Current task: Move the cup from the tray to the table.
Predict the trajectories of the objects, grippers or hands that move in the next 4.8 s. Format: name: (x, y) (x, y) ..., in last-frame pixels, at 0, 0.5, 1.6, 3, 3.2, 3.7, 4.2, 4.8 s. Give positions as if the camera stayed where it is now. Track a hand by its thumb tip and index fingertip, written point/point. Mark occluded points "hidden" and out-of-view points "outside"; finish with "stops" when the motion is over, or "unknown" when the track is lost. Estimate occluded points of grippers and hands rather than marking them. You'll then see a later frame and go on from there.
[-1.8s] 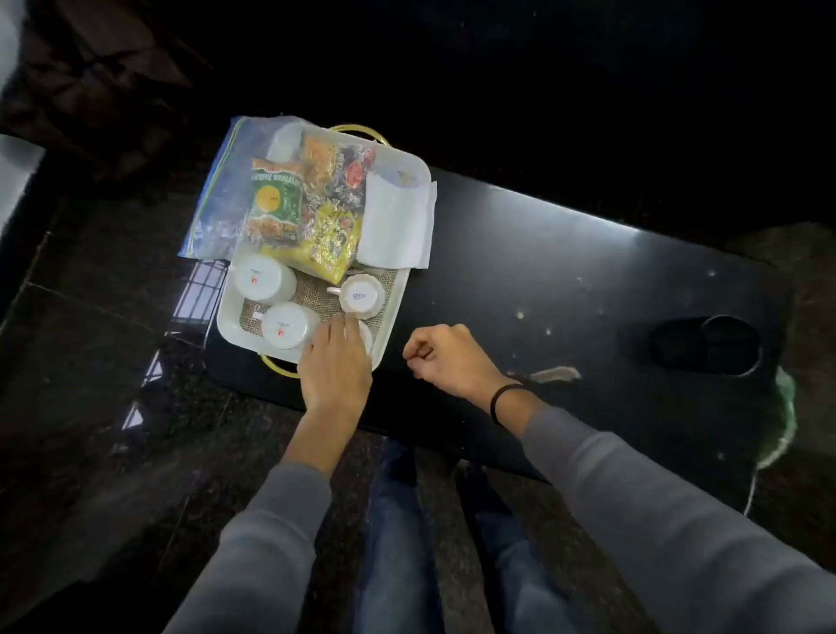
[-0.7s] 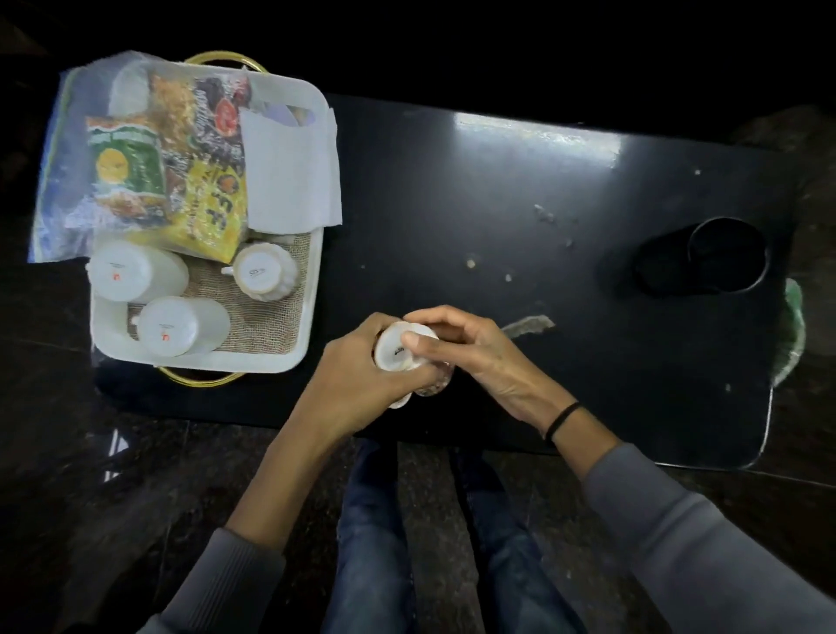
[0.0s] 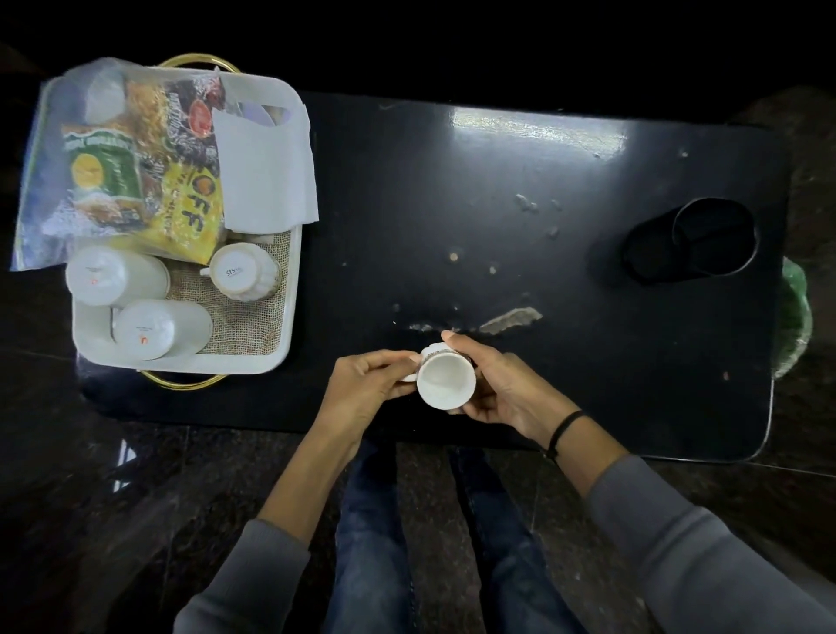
small white patterned cup: (445, 376) (424, 375) stops
small white patterned cup: (243, 272) (243, 272) (237, 267) (509, 318) (524, 363) (511, 393) (504, 390) (504, 390)
left hand: (418, 363)/(423, 360) (400, 359)/(405, 358) (257, 297)/(204, 252) (467, 345)/(455, 303) (456, 356)/(455, 328) (455, 362)/(452, 335) (422, 347)/(421, 320) (204, 337)/(193, 305)
right hand: (442, 331)/(438, 370) (425, 337)/(424, 367) (251, 288)/(238, 249) (489, 334)/(508, 286) (503, 384)/(511, 337) (495, 421)/(515, 376) (456, 375)/(483, 333) (233, 321)/(234, 291)

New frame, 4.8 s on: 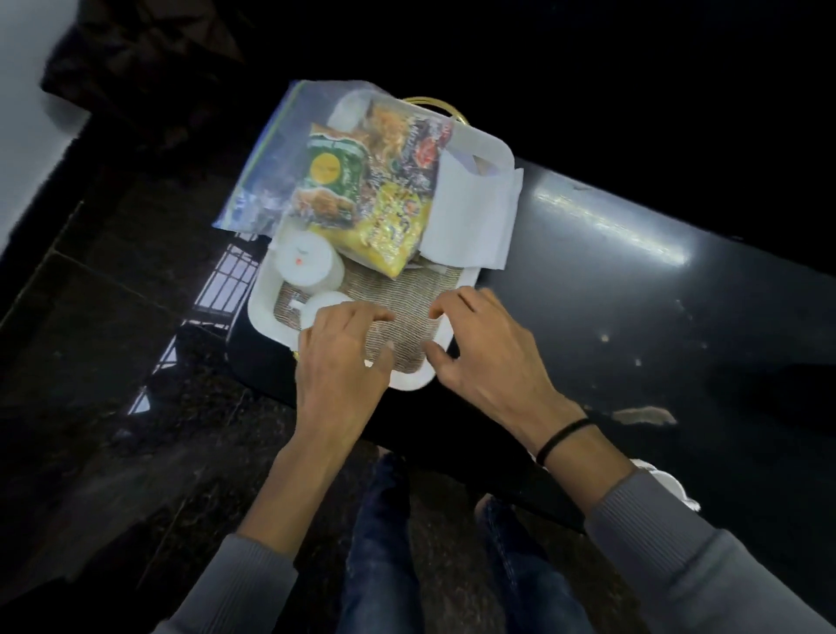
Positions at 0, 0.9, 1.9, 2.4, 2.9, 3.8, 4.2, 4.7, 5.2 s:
plain white mug: (323, 309) (361, 326) (600, 366) (598, 378) (591, 373) stops
plain white mug: (310, 261) (310, 261) (310, 261) (310, 261) (310, 261) (310, 261) (316, 262) (334, 277) (544, 280)
left hand: (389, 345)/(390, 313) (390, 344)/(344, 297) (596, 347)/(578, 340) (592, 365)/(591, 365) (581, 360)/(579, 362) (418, 299)/(418, 280) (328, 288)/(303, 225) (365, 295)/(329, 243) (552, 264)/(513, 249)
right hand: (425, 340)/(433, 313) (384, 338)/(393, 291) (620, 338)/(591, 344) (636, 337)/(600, 368) (634, 347)/(609, 370) (475, 293)/(484, 302) (325, 279)/(320, 235) (357, 300)/(350, 253) (524, 323)/(543, 247)

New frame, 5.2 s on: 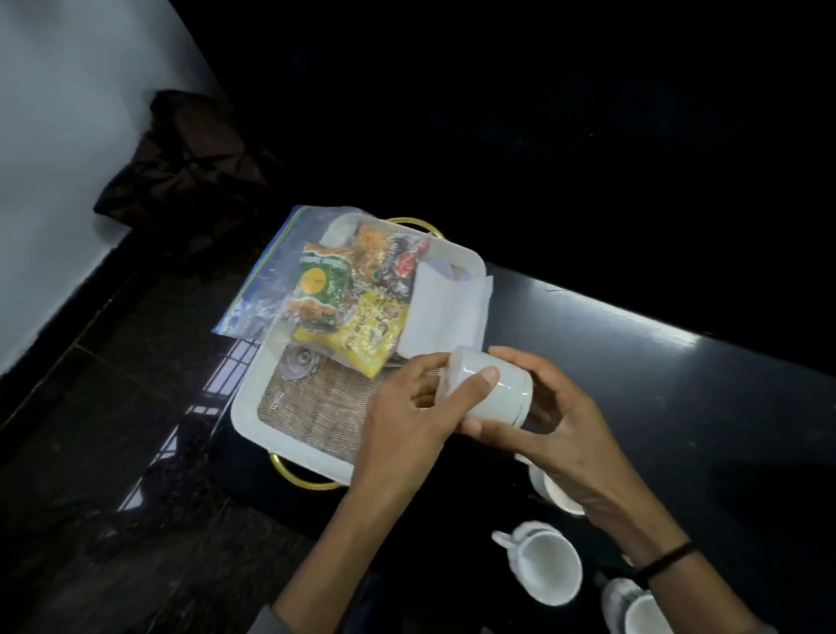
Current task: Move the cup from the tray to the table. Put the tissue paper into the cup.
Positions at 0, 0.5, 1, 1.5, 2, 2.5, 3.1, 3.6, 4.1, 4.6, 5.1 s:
plain white mug: (489, 388) (715, 474) (684, 514) (655, 523) (666, 526) stops
white tissue paper: (447, 311) (447, 311) (447, 311) (447, 311) (447, 311) (447, 311) (448, 303) (456, 365) (657, 479) outside outside
left hand: (490, 376)/(464, 356) (646, 444)/(629, 415) (591, 490)/(586, 417) (591, 503)/(577, 427) (584, 486)/(569, 409) (426, 359)/(408, 311) (427, 323)/(403, 307) (455, 342)/(434, 352) (664, 407)/(636, 427) outside/(833, 489) outside/(807, 454)
right hand: (471, 431)/(489, 355) (686, 504)/(718, 438) (673, 550)/(687, 475) (647, 561)/(651, 484) (605, 504)/(629, 441) (443, 364)/(453, 327) (434, 350)/(428, 332) (467, 368)/(490, 318) (718, 468)/(689, 443) outside outside

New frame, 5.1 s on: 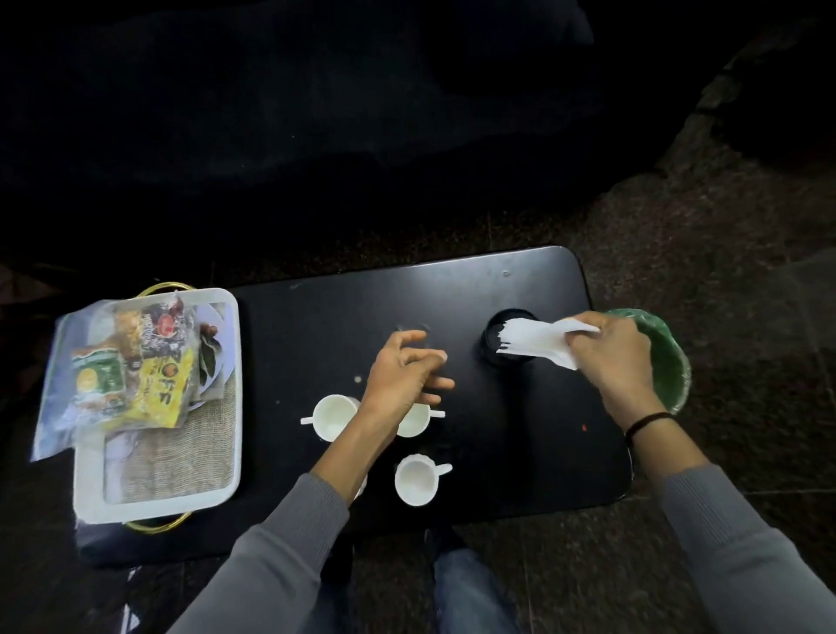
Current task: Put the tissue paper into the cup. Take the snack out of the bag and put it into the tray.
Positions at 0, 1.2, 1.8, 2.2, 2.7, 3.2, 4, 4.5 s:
white tissue paper: (541, 340) (527, 329) stops
clear zip bag with blue seal: (111, 375) (111, 375) (111, 375) (119, 367) (129, 367) (36, 337) (46, 416) (43, 400)
green snack packet: (98, 382) (98, 382) (98, 382) (98, 382) (100, 377) (75, 388) (12, 415) outside
maroon and orange mixture packet: (151, 327) (151, 327) (151, 327) (151, 327) (149, 328) (75, 330) (88, 428) (29, 491)
left hand: (443, 352)/(427, 334) (387, 366)/(380, 354) (155, 398)/(155, 388) (39, 406)/(24, 402) (37, 396)/(44, 404) outside/(19, 411) outside outside
right hand: (575, 333)/(554, 326) (409, 360)/(418, 348) (159, 399)/(165, 392) (113, 404)/(124, 393) (115, 400)/(121, 394) outside outside outside

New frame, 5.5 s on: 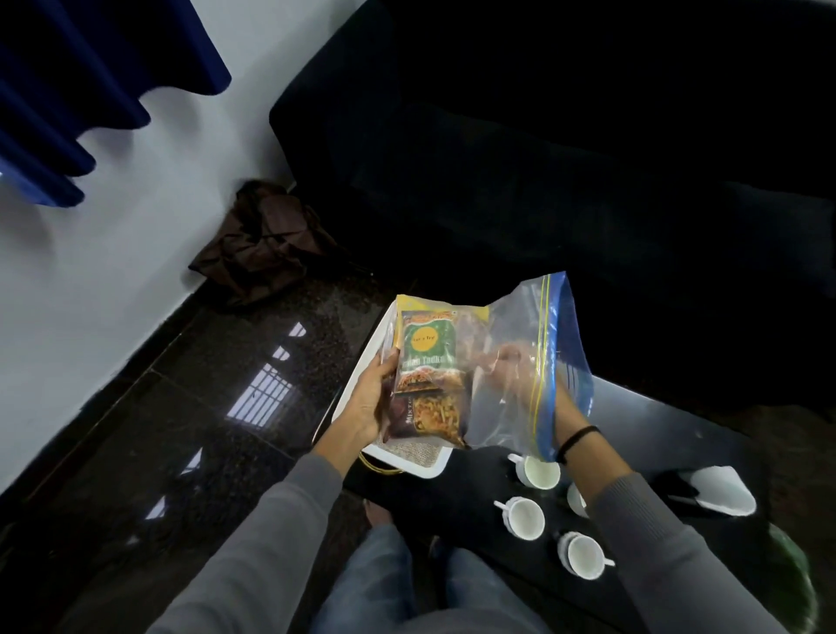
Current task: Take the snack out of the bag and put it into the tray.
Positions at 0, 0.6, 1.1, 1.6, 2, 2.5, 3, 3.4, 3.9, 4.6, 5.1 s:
clear zip bag with blue seal: (486, 370) (492, 382) (482, 391) (443, 395) (418, 395) (410, 415) (415, 410) (420, 398) (424, 395) (431, 393) (414, 393)
yellow soya chunks packet: (451, 318) (460, 328) (468, 338) (441, 343) (465, 335) (470, 306) (428, 318) stops
green snack packet: (427, 348) (427, 360) (421, 370) (406, 386) (379, 393) (369, 403) (374, 396) (381, 391) (387, 392) (413, 368) (452, 362)
maroon and orange mixture packet: (426, 417) (432, 428) (423, 434) (411, 434) (387, 437) (374, 452) (378, 445) (387, 436) (393, 437) (399, 427) (381, 434)
left hand: (401, 353)/(412, 356) (419, 356)/(424, 363) (424, 375)/(418, 370) (399, 375)/(394, 379) (378, 390)/(367, 398) (359, 398)/(360, 404) (366, 393)/(368, 398) (377, 387)/(375, 392) (373, 382)/(379, 388) (370, 371)/(382, 379) (354, 381)/(360, 385)

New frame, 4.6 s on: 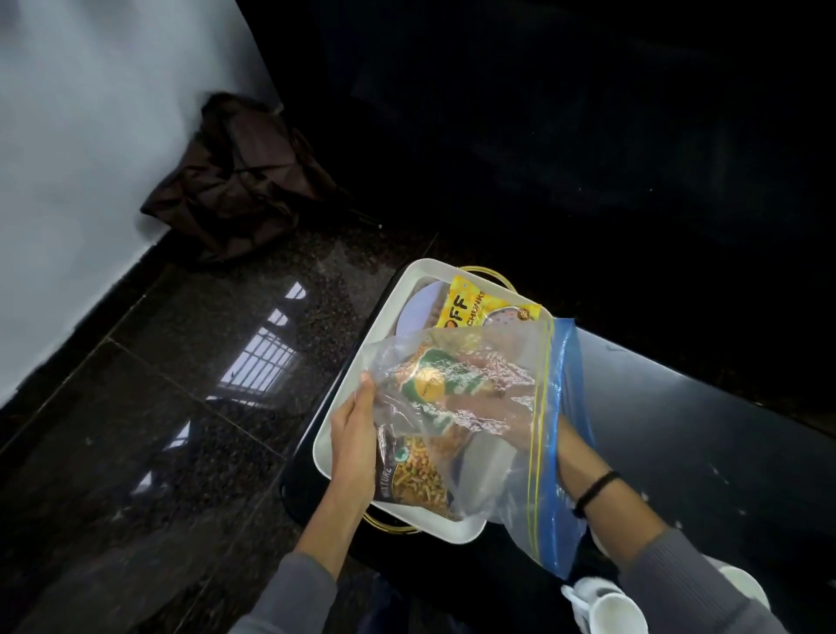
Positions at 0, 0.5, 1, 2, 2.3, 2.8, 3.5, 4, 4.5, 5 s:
clear zip bag with blue seal: (473, 425) (442, 417) (381, 422) (399, 407) (395, 395) (435, 414) (450, 431) (397, 380) (366, 387) (379, 384)
green snack packet: (441, 378) (521, 385) (569, 376) (465, 381) stops
maroon and orange mixture packet: (417, 471) (389, 479) (327, 496) (360, 469) (354, 460) (373, 460) (460, 388) (532, 392) (462, 448) (444, 459)
left hand: (372, 378)/(392, 393) (348, 392)/(358, 397) (301, 404)/(318, 408) (322, 385)/(338, 393) (317, 377)/(330, 386) (345, 363)/(361, 375) (406, 389)/(397, 388) (347, 388)/(361, 377) (333, 402)/(340, 395) (342, 403)/(356, 412)
right hand: (500, 414)/(503, 422) (528, 387)/(526, 372) (577, 371)/(585, 373) (458, 402)/(454, 391) (459, 386)/(456, 377) (378, 452)/(386, 443) (501, 365)/(492, 370) (567, 365)/(564, 378) (482, 415)/(483, 420) (479, 429)/(496, 416)

